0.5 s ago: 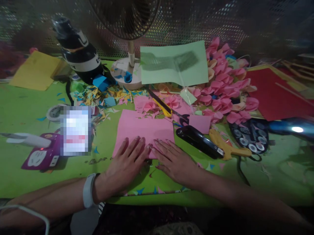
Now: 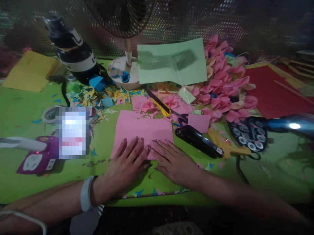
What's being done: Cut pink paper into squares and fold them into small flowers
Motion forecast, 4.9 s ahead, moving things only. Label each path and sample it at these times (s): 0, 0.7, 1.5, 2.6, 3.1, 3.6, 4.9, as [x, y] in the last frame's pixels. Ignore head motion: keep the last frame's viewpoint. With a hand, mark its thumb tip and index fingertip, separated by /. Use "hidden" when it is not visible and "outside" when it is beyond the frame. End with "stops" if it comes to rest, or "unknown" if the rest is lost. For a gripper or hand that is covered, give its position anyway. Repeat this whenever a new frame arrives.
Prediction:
pink paper sheet: [144, 134] [143, 138] [141, 142] [142, 137] [144, 134] hidden [143, 135]
black stapler: [199, 142] [199, 142] [199, 142] [199, 142] [195, 134] [219, 132] [209, 137]
left hand: [143, 163]/[149, 148] [139, 193]/[146, 154] [118, 193]/[125, 154] [123, 170]/[122, 142] [136, 136]/[134, 125] unknown
right hand: [155, 166]/[149, 149] [162, 183]/[156, 149] [166, 188]/[165, 153] [175, 171]/[172, 151] [200, 144]/[202, 129] [222, 137]/[220, 126] [211, 144]/[214, 130]

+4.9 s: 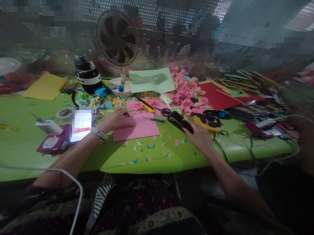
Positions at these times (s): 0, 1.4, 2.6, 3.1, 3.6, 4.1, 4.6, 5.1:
pink paper sheet: [137, 127] [133, 121] [136, 110] [143, 110] [151, 107] [152, 96] [132, 100] [97, 85]
blue pen: [158, 120] [155, 111] hidden hidden hidden hidden hidden hidden
left hand: [132, 124]/[129, 117] [126, 112]/[124, 107] [122, 106]/[122, 106] [130, 121]/[134, 119] [131, 129]/[139, 128] [123, 111]/[126, 109] [101, 95]/[101, 94] [71, 78]/[66, 79]
right hand: [184, 128]/[185, 119] [162, 112]/[160, 114] [154, 111]/[156, 100] [157, 110]/[159, 106] unknown

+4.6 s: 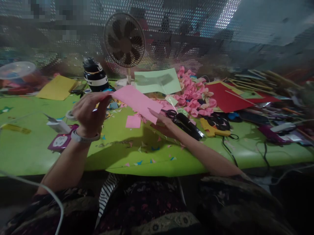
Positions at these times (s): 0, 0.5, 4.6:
pink paper sheet: [137, 102] [104, 86] [134, 117]
left hand: [108, 96]/[108, 95] [80, 80]/[76, 81] [119, 125]/[121, 118]
right hand: [150, 126]/[145, 116] [144, 123]/[137, 118] unknown

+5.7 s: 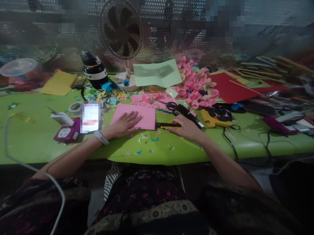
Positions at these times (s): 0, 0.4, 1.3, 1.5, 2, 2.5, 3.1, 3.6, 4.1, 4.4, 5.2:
yellow and black utility knife: [169, 125] [170, 126] [171, 129] [171, 130] [171, 131] [168, 131] [166, 125] [164, 124] [159, 127] [156, 126] [150, 126]
left hand: [139, 129]/[143, 117] [143, 128]/[147, 118] [143, 129]/[147, 119] [143, 129]/[147, 119] [143, 129]/[147, 119] [143, 128]/[147, 119] [144, 122]/[146, 112] unknown
right hand: [167, 128]/[170, 125] [170, 128]/[169, 125] [175, 131]/[172, 127] [175, 132]/[171, 128] [173, 133]/[170, 129] [169, 134]/[167, 129] [169, 127]/[169, 123] [165, 127]/[164, 124] [160, 130]/[159, 127] [158, 129]/[156, 126] [152, 129]/[151, 126]

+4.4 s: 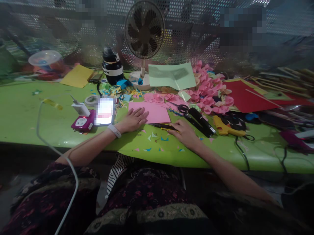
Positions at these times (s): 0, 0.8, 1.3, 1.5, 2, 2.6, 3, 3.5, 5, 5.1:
yellow and black utility knife: [166, 127] [160, 125] [156, 126] [154, 127] [148, 126] [156, 103] [141, 92] [143, 96] stops
left hand: [145, 120]/[148, 112] [135, 116]/[139, 114] [135, 115]/[139, 113] [134, 115]/[139, 113] [135, 115]/[139, 114] [143, 126]/[141, 108] [144, 127]/[142, 109] [143, 125]/[142, 111] [140, 117]/[141, 117] [140, 117]/[140, 117]
right hand: [168, 130]/[166, 127] [162, 129]/[161, 126] [158, 130]/[157, 126] [157, 130]/[156, 127] [148, 132]/[148, 129] [157, 106]/[157, 106] [143, 94]/[146, 94] [151, 131]/[147, 115] [167, 118]/[160, 116] [170, 118]/[162, 113]

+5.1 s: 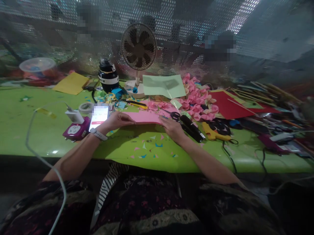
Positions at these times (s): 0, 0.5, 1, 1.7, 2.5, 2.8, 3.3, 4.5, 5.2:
pink paper sheet: [144, 117] [136, 98] [144, 121] [145, 127] stops
pink paper half sheet: hidden [181, 78] [196, 98] stops
left hand: [135, 124]/[134, 123] [124, 103]/[122, 104] [138, 128]/[139, 128] [139, 130]/[138, 131] [148, 155]/[149, 131] [148, 155]/[150, 131] [149, 154]/[150, 130] [150, 154]/[150, 134] [148, 153]/[149, 134]
right hand: [163, 124]/[156, 120] [202, 90]/[198, 95] [208, 98]/[205, 101] [156, 131]/[159, 136] [151, 155]/[149, 133] [150, 156]/[148, 133] [151, 156]/[148, 134] [150, 155]/[148, 135] [149, 154]/[149, 136]

